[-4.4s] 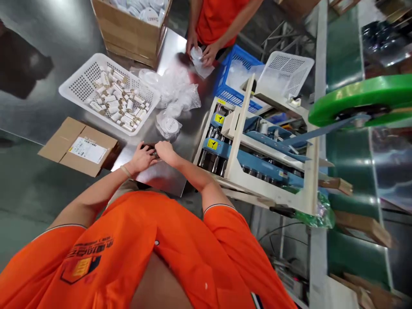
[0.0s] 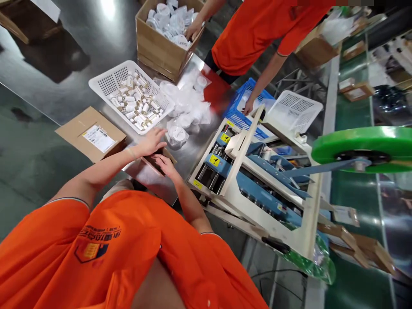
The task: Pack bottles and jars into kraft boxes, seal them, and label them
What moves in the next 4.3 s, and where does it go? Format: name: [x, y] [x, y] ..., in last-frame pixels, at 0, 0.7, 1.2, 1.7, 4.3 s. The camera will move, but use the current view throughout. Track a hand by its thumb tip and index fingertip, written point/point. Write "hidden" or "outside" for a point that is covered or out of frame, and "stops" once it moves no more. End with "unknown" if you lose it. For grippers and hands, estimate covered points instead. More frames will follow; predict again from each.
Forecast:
small kraft box: [159, 160] [153, 155] [147, 150] [155, 153] [153, 152]
bagged white jar: [176, 136] [176, 136] [176, 136] [167, 132] hidden
left hand: [166, 143]/[165, 138] [159, 155]/[150, 143] [149, 160]/[142, 141] [148, 163]/[151, 146] [155, 163]/[155, 163]
right hand: [153, 158]/[148, 159] [149, 167]/[159, 146] unknown

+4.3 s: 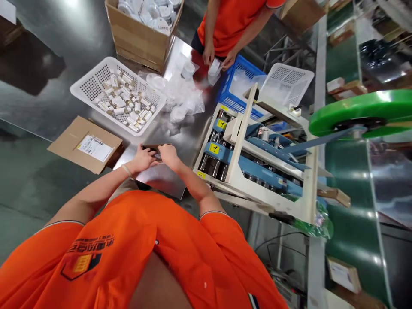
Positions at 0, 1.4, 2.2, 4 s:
small kraft box: [153, 153] [171, 152] [222, 135] hidden
small kraft box: [86, 145] [86, 145] [86, 145] [162, 158]
left hand: [157, 163]/[157, 163] [167, 160]/[162, 141] [215, 146]/[222, 131] [170, 145]/[168, 144]
right hand: [161, 151]/[161, 151] [182, 158]/[184, 152] [181, 161]/[181, 161] [151, 165]/[147, 161]

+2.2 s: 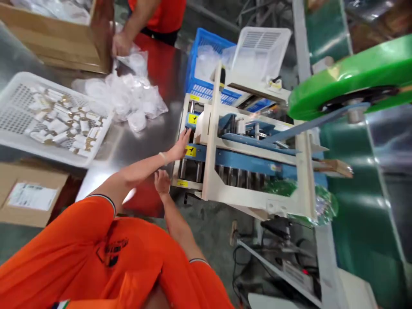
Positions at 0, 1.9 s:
small kraft box: [27, 194] [122, 184]
left hand: [188, 150]/[191, 131] [125, 169]/[126, 165]
right hand: [157, 174]/[158, 172] [107, 200]/[103, 194]

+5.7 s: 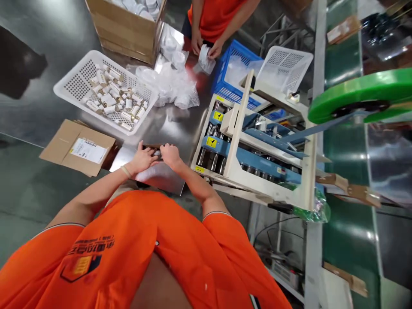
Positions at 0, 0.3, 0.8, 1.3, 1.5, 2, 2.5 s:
small kraft box: [153, 153] [161, 153] [161, 153] [161, 150] [161, 151] [167, 146] [215, 124]
left hand: [157, 162]/[157, 161] [164, 163]/[165, 162] [157, 156]/[155, 146] [157, 153]/[155, 145] [156, 151]/[156, 145] [167, 155]/[158, 137] [209, 130]/[212, 116]
right hand: [164, 150]/[162, 150] [169, 152]/[168, 151] [168, 161]/[165, 159] [168, 158]/[175, 135] [169, 154]/[169, 136] [178, 151]/[182, 146] [178, 155]/[179, 154]

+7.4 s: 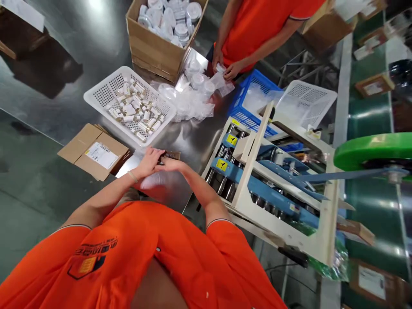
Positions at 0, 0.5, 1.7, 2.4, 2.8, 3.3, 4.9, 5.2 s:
small kraft box: [169, 158] [158, 155] [171, 166] [169, 164] [170, 166] [215, 143] hidden hidden
small kraft box: [94, 152] [94, 152] [94, 152] [94, 152] [94, 152] [94, 152] [162, 174] [167, 173]
small white bottle with gold cap: hidden [145, 126] [178, 165] hidden hidden hidden hidden hidden
left hand: [165, 167]/[164, 152] [165, 167]/[165, 163] [169, 174]/[168, 172] [168, 165]/[166, 155] [166, 174]/[163, 155] [207, 147]/[207, 133] [154, 170]/[155, 164] [162, 164]/[157, 169]
right hand: [156, 166]/[158, 160] [144, 130]/[144, 126] [186, 168]/[183, 164] unknown

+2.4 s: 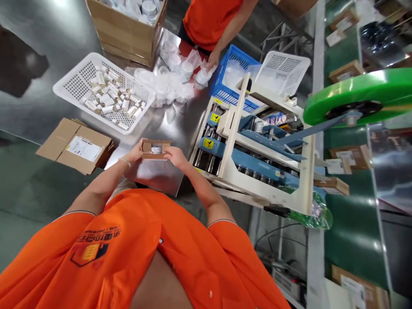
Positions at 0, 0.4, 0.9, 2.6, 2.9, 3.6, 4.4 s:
small kraft box: [156, 149] [158, 151] [199, 124] hidden hidden hidden hidden
small kraft box: [75, 146] [75, 146] [75, 146] [148, 157] [153, 157] [165, 155] [153, 145]
left hand: [154, 150]/[152, 141] [154, 160]/[149, 142] [192, 129]/[191, 115] [140, 154]/[140, 150] [148, 149]/[144, 155] [160, 164]/[157, 162] [148, 155]/[139, 136]

